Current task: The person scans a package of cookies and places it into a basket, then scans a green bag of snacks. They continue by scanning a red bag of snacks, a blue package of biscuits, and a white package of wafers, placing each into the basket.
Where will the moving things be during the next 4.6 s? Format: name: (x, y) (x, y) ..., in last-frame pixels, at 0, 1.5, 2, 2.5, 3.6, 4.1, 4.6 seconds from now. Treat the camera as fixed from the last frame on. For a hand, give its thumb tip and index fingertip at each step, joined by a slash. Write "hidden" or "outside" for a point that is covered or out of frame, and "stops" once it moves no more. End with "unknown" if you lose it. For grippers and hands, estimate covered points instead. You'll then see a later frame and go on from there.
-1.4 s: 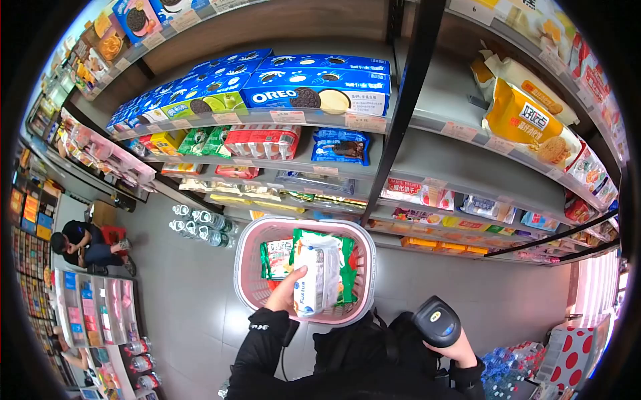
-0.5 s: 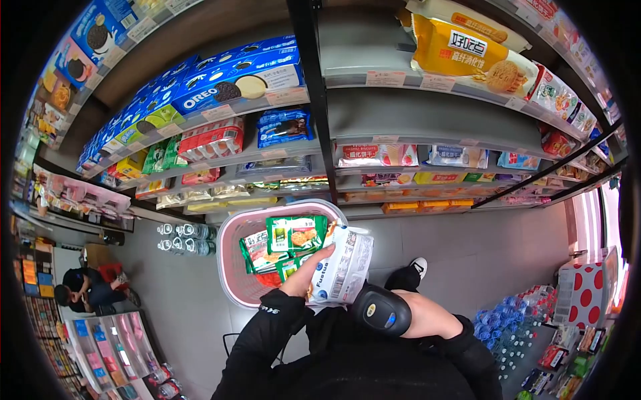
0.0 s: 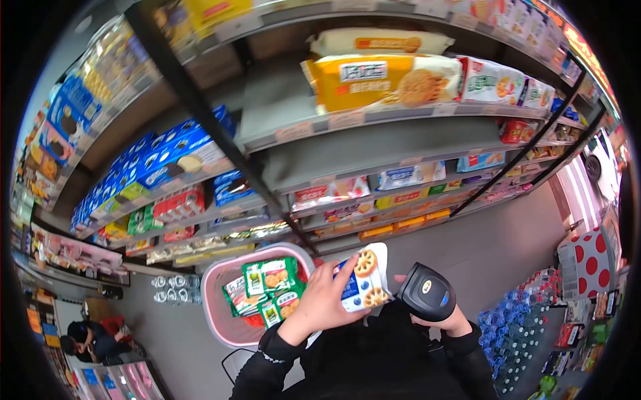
black handheld barcode scanner: (428, 292) (550, 228) (548, 212) (548, 220) (548, 246) (549, 254) (544, 262)
white and blue Fustua cookie package: (361, 280) (497, 134) (493, 134) (485, 133) (487, 133) stops
left hand: (365, 308)/(358, 257) (509, 145)/(504, 115) (509, 143)/(495, 119) (496, 129)/(486, 114) (493, 126)/(490, 117) (499, 128)/(499, 120) (497, 125)/(494, 114)
right hand: (411, 319)/(411, 280) (544, 240)/(545, 219) (542, 221)/(544, 202) (543, 229)/(544, 211) (543, 258)/(545, 237) (543, 265)/(545, 247) (537, 275)/(540, 256)

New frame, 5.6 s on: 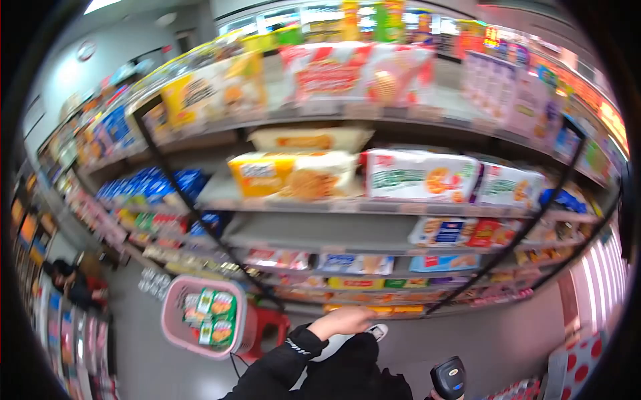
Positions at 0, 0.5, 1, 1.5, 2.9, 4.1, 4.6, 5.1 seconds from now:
black handheld barcode scanner: (449, 378) (394, 351) (312, 340) (285, 352) (208, 327) (265, 336) (352, 342) (423, 358)
green cracker package: (215, 333) (215, 333) (215, 333) (219, 332) (203, 319) (239, 318) (301, 320) (372, 248)
left hand: (370, 325)/(374, 315) (296, 351)/(291, 343) (230, 331)/(229, 327) (217, 345)/(221, 320) (185, 305)/(198, 309) (224, 302)/(237, 308) (288, 306)/(304, 310) (362, 273)/(376, 235)
right hand: (429, 394)/(446, 374) (382, 372)/(387, 358) (301, 361)/(307, 347) (272, 370)/(281, 354) (207, 340)/(206, 321) (267, 351)/(266, 336) (355, 359)/(354, 343) (415, 377)/(422, 354)

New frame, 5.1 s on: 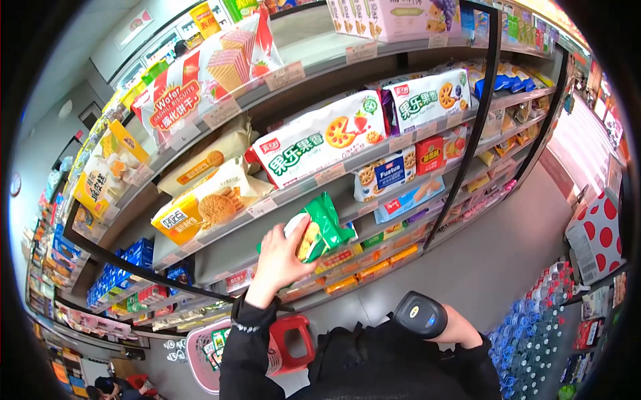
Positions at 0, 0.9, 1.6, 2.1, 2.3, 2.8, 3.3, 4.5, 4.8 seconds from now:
black handheld barcode scanner: (420, 315) (443, 309) (357, 321) (281, 352) (275, 363) (266, 372) (231, 361) (250, 370) (269, 365)
green cracker package: (312, 231) (326, 193) (315, 197) stops
green cracker package: (220, 340) (220, 340) (220, 340) (220, 340) (224, 340) (227, 342) (211, 357) (231, 358) (238, 353)
left hand: (314, 261)/(306, 219) (327, 196)/(320, 171) (289, 341)/(287, 328) (234, 357)/(224, 344) (230, 348)/(225, 332) (235, 353)/(229, 328) (201, 356)/(209, 348) (212, 349)/(227, 348) (220, 344)/(237, 343)
right hand: (420, 337)/(416, 311) (436, 331)/(438, 312) (362, 344)/(357, 326) (287, 371)/(282, 358) (278, 381)/(275, 368) (264, 388)/(266, 371) (233, 376)/(230, 361) (256, 382)/(250, 369) (277, 377)/(271, 365)

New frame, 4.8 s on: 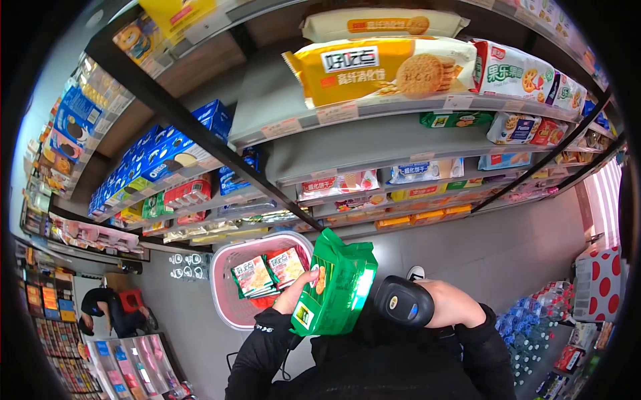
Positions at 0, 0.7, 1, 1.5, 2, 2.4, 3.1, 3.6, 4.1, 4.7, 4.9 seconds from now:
black handheld barcode scanner: (404, 302) (495, 259) (515, 256) (552, 238) (528, 211) (520, 195) (520, 197) (516, 193) (523, 197) (523, 225) (509, 237)
green cracker package: (335, 284) (424, 249) (451, 242) (495, 205) (464, 167) (447, 140) (452, 126) (456, 124) (472, 122) (459, 119) (455, 118)
left hand: (316, 272)/(332, 271) (429, 231)/(433, 232) (464, 222)/(463, 226) (506, 233)/(515, 181) (478, 190)/(493, 140) (454, 145)/(453, 110) (471, 123)/(467, 111) (440, 106)/(450, 98) (473, 107)/(478, 90) (473, 192)/(486, 177) (434, 259)/(433, 245)
right hand: (414, 319)/(408, 302) (503, 276)/(500, 261) (520, 273)/(515, 256) (543, 256)/(542, 219) (525, 231)/(520, 197) (520, 216)/(514, 181) (521, 216)/(515, 183) (517, 210)/(512, 182) (523, 213)/(520, 188) (520, 245)/(518, 217) (508, 261)/(503, 239)

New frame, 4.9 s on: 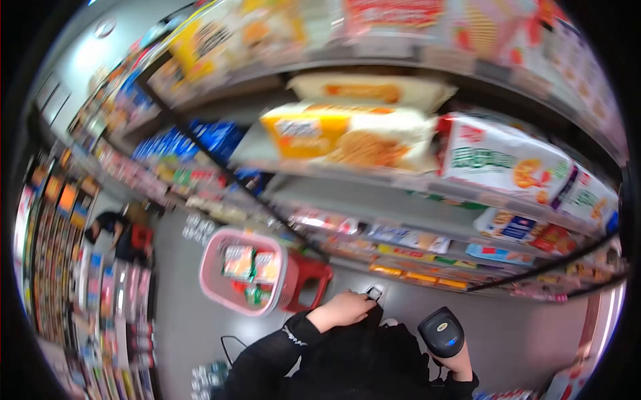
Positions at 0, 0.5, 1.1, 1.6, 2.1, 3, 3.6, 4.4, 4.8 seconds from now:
black handheld barcode scanner: (442, 332) (388, 331) (291, 315) (285, 338) (282, 346) (261, 324) (251, 313) (220, 300) (222, 299)
green cracker package: (257, 295) (257, 295) (257, 295) (268, 297) (267, 297) (219, 263) (218, 267) (223, 295) (223, 293)
left hand: (364, 316)/(372, 304) (301, 314)/(301, 300) (246, 293)/(248, 290) (266, 298)/(269, 292) (270, 299)/(278, 291) (209, 268)/(215, 262) (194, 272)/(210, 263) (216, 276)/(230, 283) (216, 275)/(231, 281)
right hand: (426, 353)/(435, 331) (377, 351)/(383, 331) (281, 334)/(290, 317) (271, 350)/(284, 336) (266, 358)/(282, 344) (253, 337)/(262, 318) (244, 328)/(250, 310) (220, 312)/(224, 303) (222, 311)/(227, 303)

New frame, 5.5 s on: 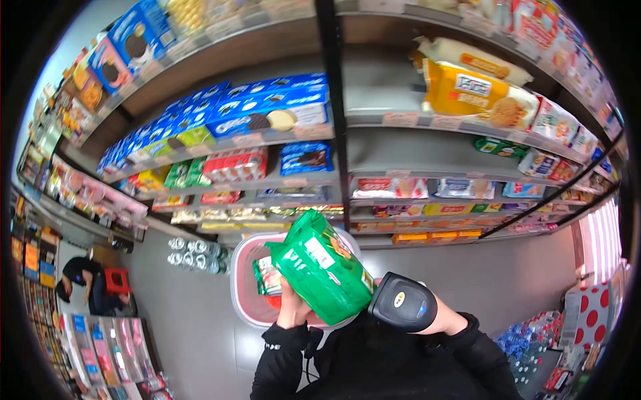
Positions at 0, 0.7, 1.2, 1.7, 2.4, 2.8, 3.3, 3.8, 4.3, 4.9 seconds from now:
black handheld barcode scanner: (403, 302) (500, 281) (552, 248) (566, 249) (556, 249) (557, 243) (557, 235) (560, 226) (553, 187) (538, 179)
green cracker package: (322, 268) (473, 233) (515, 228) (542, 242) (527, 254) (533, 241) (535, 232) (537, 209) (523, 164) (511, 162)
left hand: (279, 276)/(305, 253) (453, 229)/(450, 219) (517, 212)/(530, 224) (535, 226)/(547, 246) (521, 241)/(520, 253) (525, 233)/(520, 236) (530, 252)/(518, 224) (527, 231)/(519, 198) (496, 180)/(493, 154) (498, 167)/(485, 156)
right hand: (398, 332)/(386, 291) (496, 300)/(498, 257) (544, 262)/(548, 234) (565, 258)/(555, 223) (548, 266)/(549, 244) (548, 257)/(551, 243) (551, 248)/(553, 233) (557, 242)/(556, 216) (550, 199)/(551, 168) (533, 191)/(535, 168)

